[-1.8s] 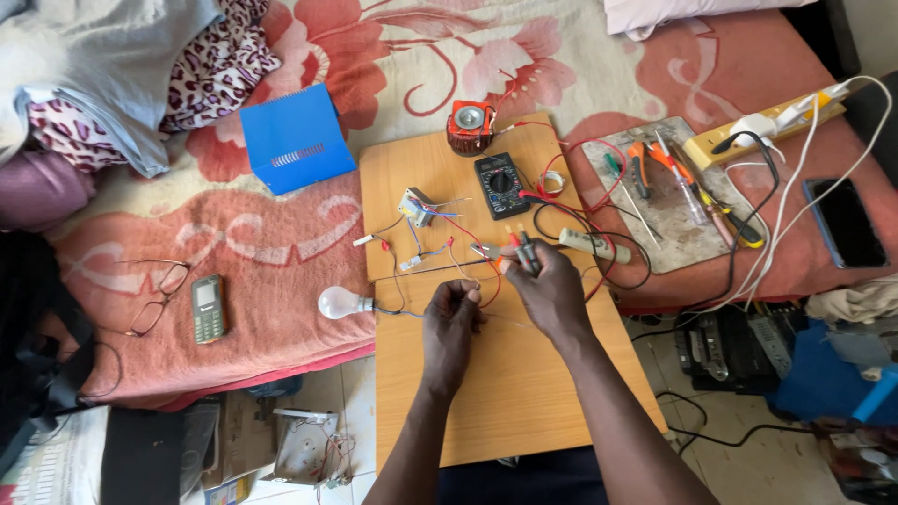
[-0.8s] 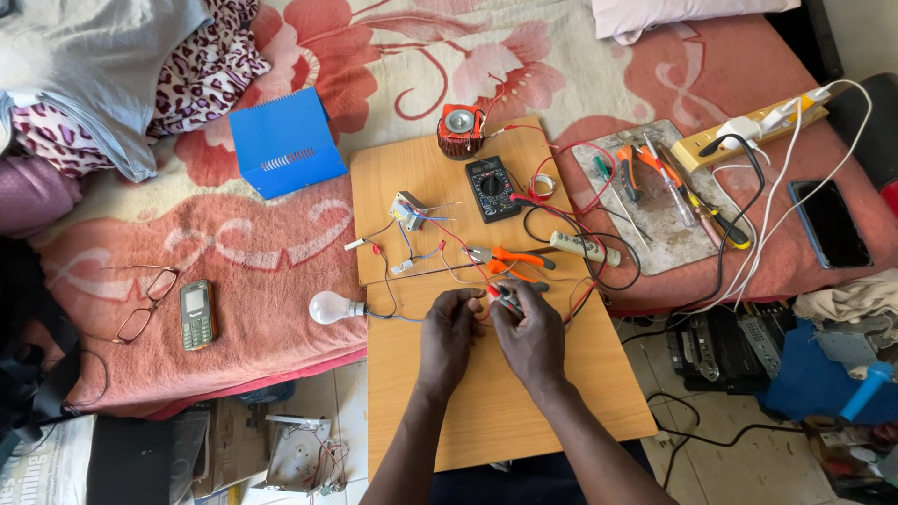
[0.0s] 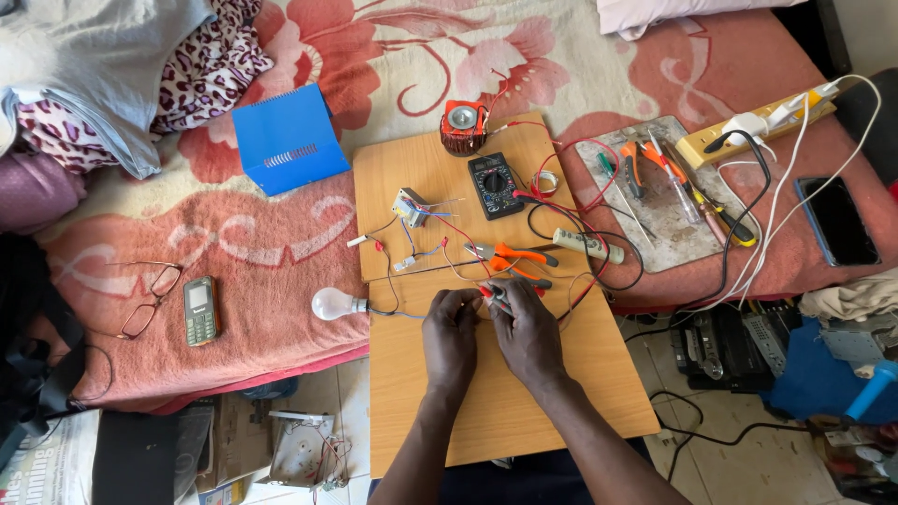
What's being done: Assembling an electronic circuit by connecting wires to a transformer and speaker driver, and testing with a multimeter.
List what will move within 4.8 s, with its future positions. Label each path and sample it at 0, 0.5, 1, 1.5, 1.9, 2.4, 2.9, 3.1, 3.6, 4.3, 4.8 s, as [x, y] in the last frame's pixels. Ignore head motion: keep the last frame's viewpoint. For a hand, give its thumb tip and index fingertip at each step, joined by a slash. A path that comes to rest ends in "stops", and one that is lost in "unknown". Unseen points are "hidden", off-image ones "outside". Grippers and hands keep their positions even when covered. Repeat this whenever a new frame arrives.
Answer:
left hand: [479, 299]/[483, 298] [474, 300]/[480, 296] [470, 304]/[479, 300] [473, 297]/[478, 293] [466, 289]/[469, 287] [461, 291]/[463, 289] [469, 285]/[461, 298] [468, 283]/[458, 298] [458, 284]/[462, 290] [463, 288]/[462, 292] [453, 289]/[458, 290]
right hand: [491, 296]/[487, 285] [494, 291]/[502, 301] [489, 299]/[497, 303] [503, 292]/[506, 278] [490, 292]/[495, 288] [482, 296]/[485, 296] [479, 302]/[483, 306] [480, 302]/[482, 304] [484, 293]/[484, 298] stops

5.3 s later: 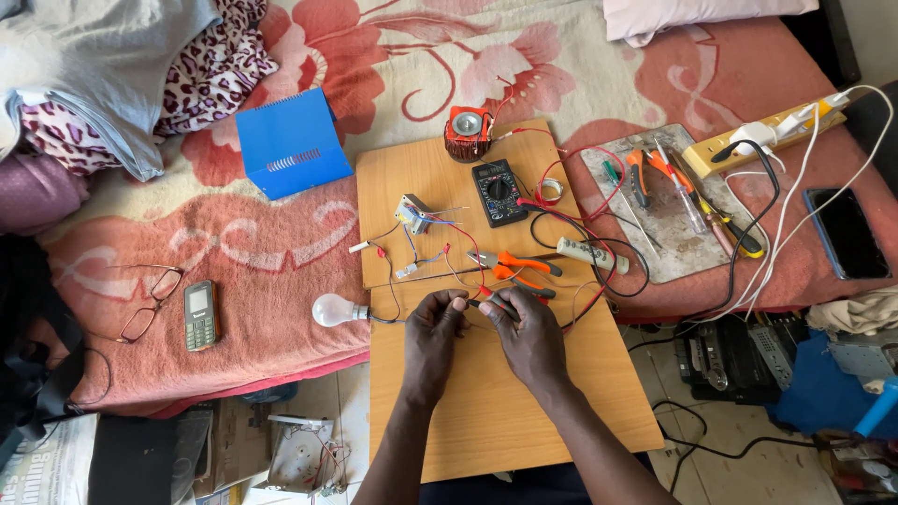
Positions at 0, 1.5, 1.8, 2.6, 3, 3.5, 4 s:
red multimeter probe: [498, 302] [497, 301] [496, 302] [499, 302] [499, 301] [503, 297] [528, 289]
left hand: [460, 299]/[465, 297] [460, 301]/[469, 306] [460, 296]/[468, 309] [467, 298]/[475, 308] [467, 294]/[475, 309] [463, 293]/[469, 300] [436, 304]/[435, 293]
right hand: [485, 301]/[491, 308] [483, 302]/[490, 307] [485, 300]/[487, 304] [488, 300]/[491, 301] [488, 298]/[489, 298] [487, 296]/[493, 298] [514, 287]/[522, 287]

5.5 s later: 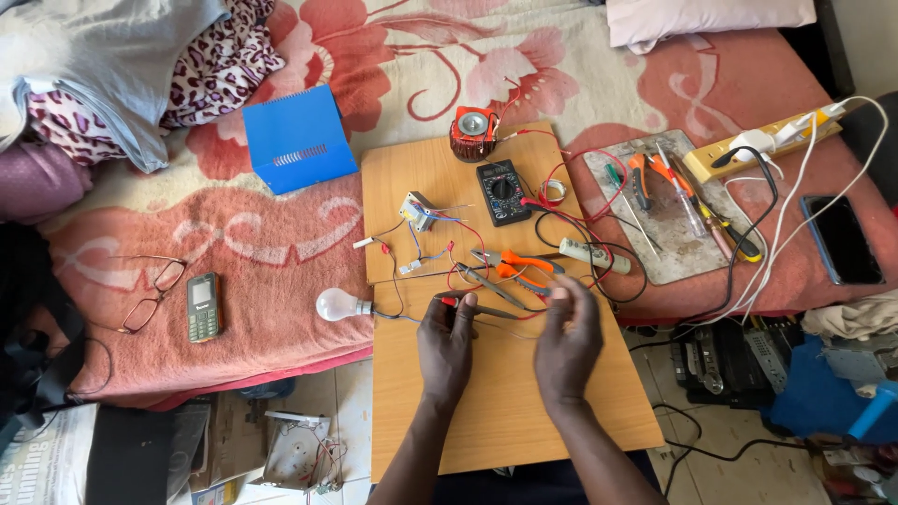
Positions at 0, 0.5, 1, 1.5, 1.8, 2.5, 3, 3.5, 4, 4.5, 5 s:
red multimeter probe: [491, 288] [489, 285] [488, 279] [471, 277] [470, 276] [510, 291] [498, 254] [494, 257] [477, 283] [489, 291] [480, 292]
black multimeter probe: [488, 310] [488, 312] [494, 307] [472, 300] [467, 298] [476, 303] [469, 283] [471, 279] [474, 282] [457, 289] [456, 295]
thin bulb lead wire with red connector: [407, 318] [410, 319] [410, 319] [457, 320] stops
left hand: [468, 296]/[471, 301] [470, 294]/[474, 306] [479, 293]/[474, 294] [472, 292]/[478, 303] [472, 297]/[475, 311] [477, 295]/[456, 300] [450, 279]/[448, 288] [444, 221]/[446, 218] [429, 289]/[430, 283] [410, 277]/[422, 274] [420, 281]/[421, 288]
right hand: [562, 293]/[559, 277] [501, 300]/[506, 291] [515, 299]/[506, 280] [502, 307]/[497, 297] [494, 305]/[500, 289] [511, 307]/[512, 300] [504, 280]/[510, 273] [503, 284]/[505, 276] [490, 300]/[497, 288] [498, 301]/[500, 293] [482, 304]/[486, 290]

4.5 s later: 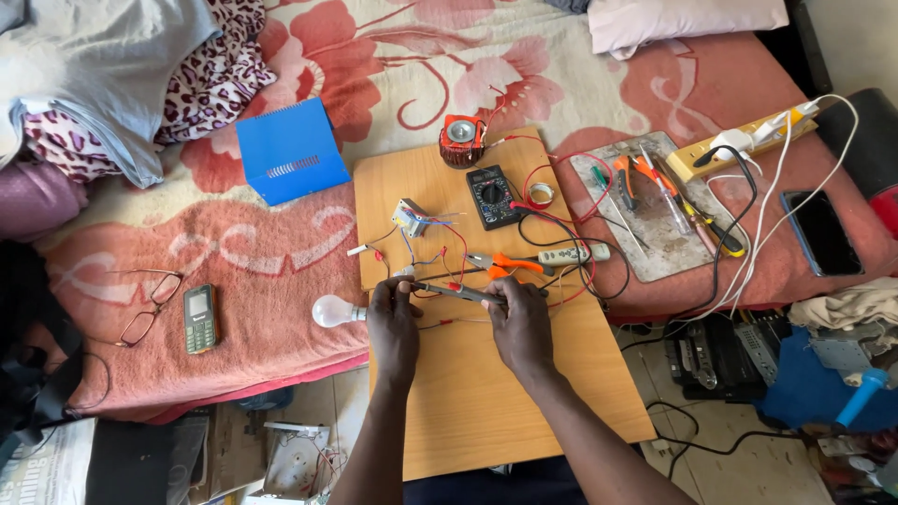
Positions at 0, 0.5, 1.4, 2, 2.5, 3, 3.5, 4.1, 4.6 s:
red multimeter probe: [478, 293] [470, 295] [477, 309] [484, 309] [483, 263] [476, 259] [472, 270] [479, 267] [483, 268]
left hand: [401, 282]/[412, 279] [410, 285]/[412, 293] [419, 288]/[416, 295] [416, 292]/[408, 299] [412, 290]/[407, 285] [438, 214]/[436, 223] [443, 246]/[438, 247] [450, 242]/[441, 248] [391, 232]/[378, 230]
right hand: [489, 303]/[490, 295] [473, 306]/[476, 292] [477, 309]/[475, 297] [472, 307]/[477, 293] [481, 283]/[492, 266] [479, 280]/[484, 268] [481, 290]/[483, 282] [488, 293]/[491, 283] [492, 291]/[494, 284]

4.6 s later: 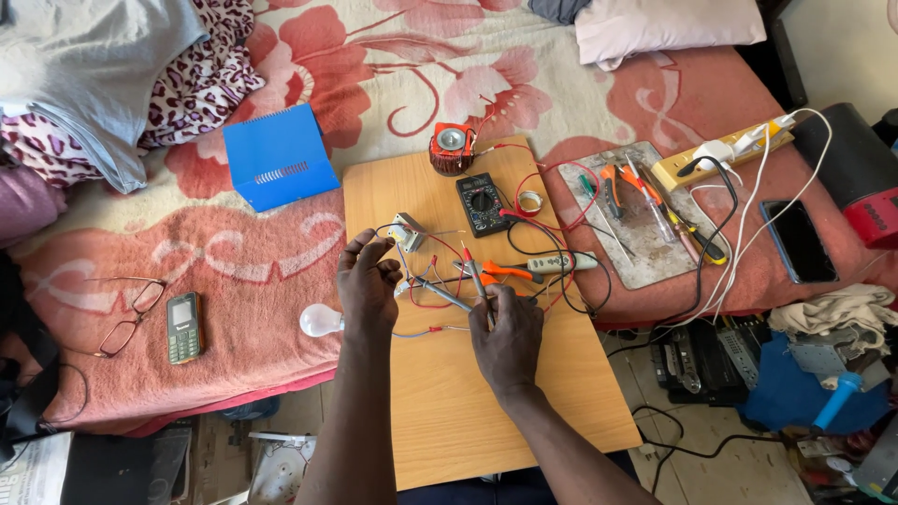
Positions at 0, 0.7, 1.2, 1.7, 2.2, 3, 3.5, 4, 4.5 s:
red multimeter probe: [476, 278] [473, 278] [475, 277] [478, 278] [480, 276] [465, 299] [465, 303] [456, 296] [457, 293]
left hand: [383, 241]/[371, 239] [398, 266]/[386, 258] [394, 258]/[378, 241] [437, 244]/[438, 252] [449, 245]/[437, 250] [443, 258]/[441, 268] [453, 265]/[449, 268] [453, 261]/[459, 260] [459, 257]/[457, 252]
right hand: [484, 301]/[487, 294] [485, 300]/[487, 294] [484, 299]/[486, 292] [484, 299]/[488, 292] [487, 297]/[490, 291] [472, 320]/[474, 305] [468, 320]/[471, 304] [478, 310]/[483, 297] [480, 309]/[479, 298]

